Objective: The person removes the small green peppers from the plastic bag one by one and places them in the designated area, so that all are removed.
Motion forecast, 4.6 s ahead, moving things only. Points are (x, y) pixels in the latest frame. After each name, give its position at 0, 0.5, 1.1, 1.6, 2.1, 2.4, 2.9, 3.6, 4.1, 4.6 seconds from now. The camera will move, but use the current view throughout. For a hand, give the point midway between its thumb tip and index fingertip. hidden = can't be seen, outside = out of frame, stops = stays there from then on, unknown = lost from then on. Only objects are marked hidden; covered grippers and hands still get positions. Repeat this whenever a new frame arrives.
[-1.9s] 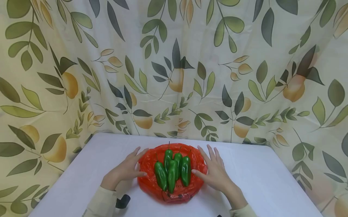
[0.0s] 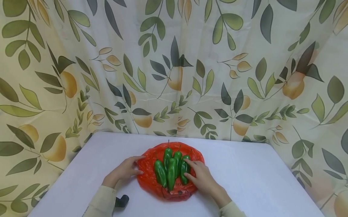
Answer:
small green pepper: (185, 170) (184, 172) (188, 168) (195, 162) (213, 156) (218, 158) (218, 163) (217, 166) (215, 169) (213, 172)
right hand: (190, 166) (187, 168) (189, 166) (198, 156) (216, 149) (222, 151) (221, 156) (220, 160) (218, 162) (217, 165)

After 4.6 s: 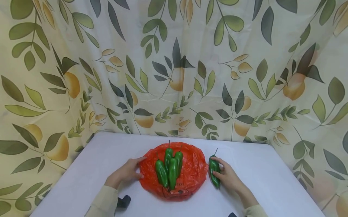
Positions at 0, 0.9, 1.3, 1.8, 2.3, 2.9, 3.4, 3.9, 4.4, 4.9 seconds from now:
right hand: (218, 165) (218, 164) (218, 164) (219, 164) (222, 160) (214, 158) (202, 164) (189, 171) (178, 168) (174, 175)

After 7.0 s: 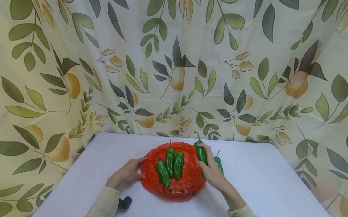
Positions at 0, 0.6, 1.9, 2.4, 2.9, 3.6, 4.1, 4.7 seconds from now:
small green pepper: (202, 158) (207, 155) (231, 161) (233, 163) (235, 165) (235, 168) (234, 170) (232, 173)
right hand: (202, 153) (209, 147) (233, 153) (236, 154) (238, 156) (237, 161) (237, 163) (235, 165)

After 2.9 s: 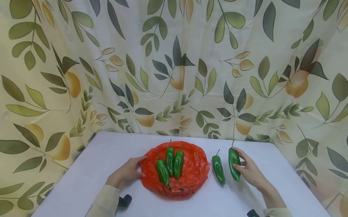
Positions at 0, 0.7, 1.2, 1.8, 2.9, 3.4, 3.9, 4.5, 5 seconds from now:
small green pepper: (234, 164) (234, 167) (234, 169) (232, 172) (233, 171) stops
right hand: (238, 155) (237, 160) (237, 162) (235, 165) (235, 164) (236, 161) (232, 158) (223, 156) (216, 158)

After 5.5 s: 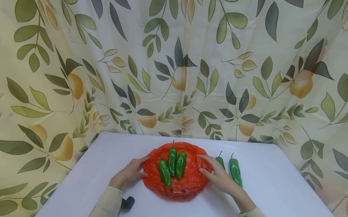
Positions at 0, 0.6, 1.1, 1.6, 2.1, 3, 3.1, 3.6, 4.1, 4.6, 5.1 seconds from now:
small green pepper: (181, 165) (181, 165) (181, 165) (181, 165) (181, 165) (182, 166) (182, 166) (184, 166) (189, 165) (200, 167) (207, 166)
right hand: (204, 162) (192, 162) (187, 162) (186, 160) (184, 160) (185, 161) (185, 161) (187, 160) (193, 160) (202, 163) (210, 162)

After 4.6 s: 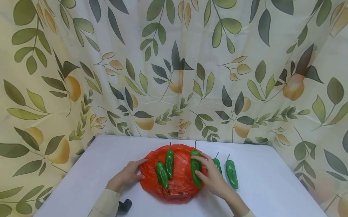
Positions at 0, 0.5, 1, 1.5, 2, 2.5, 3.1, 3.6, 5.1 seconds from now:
small green pepper: (196, 168) (203, 168) (216, 165) (225, 164) (234, 165) (241, 168) (246, 171) (247, 175) (246, 176)
right hand: (199, 164) (206, 163) (219, 159) (228, 158) (237, 158) (243, 160) (249, 163) (249, 167) (249, 167)

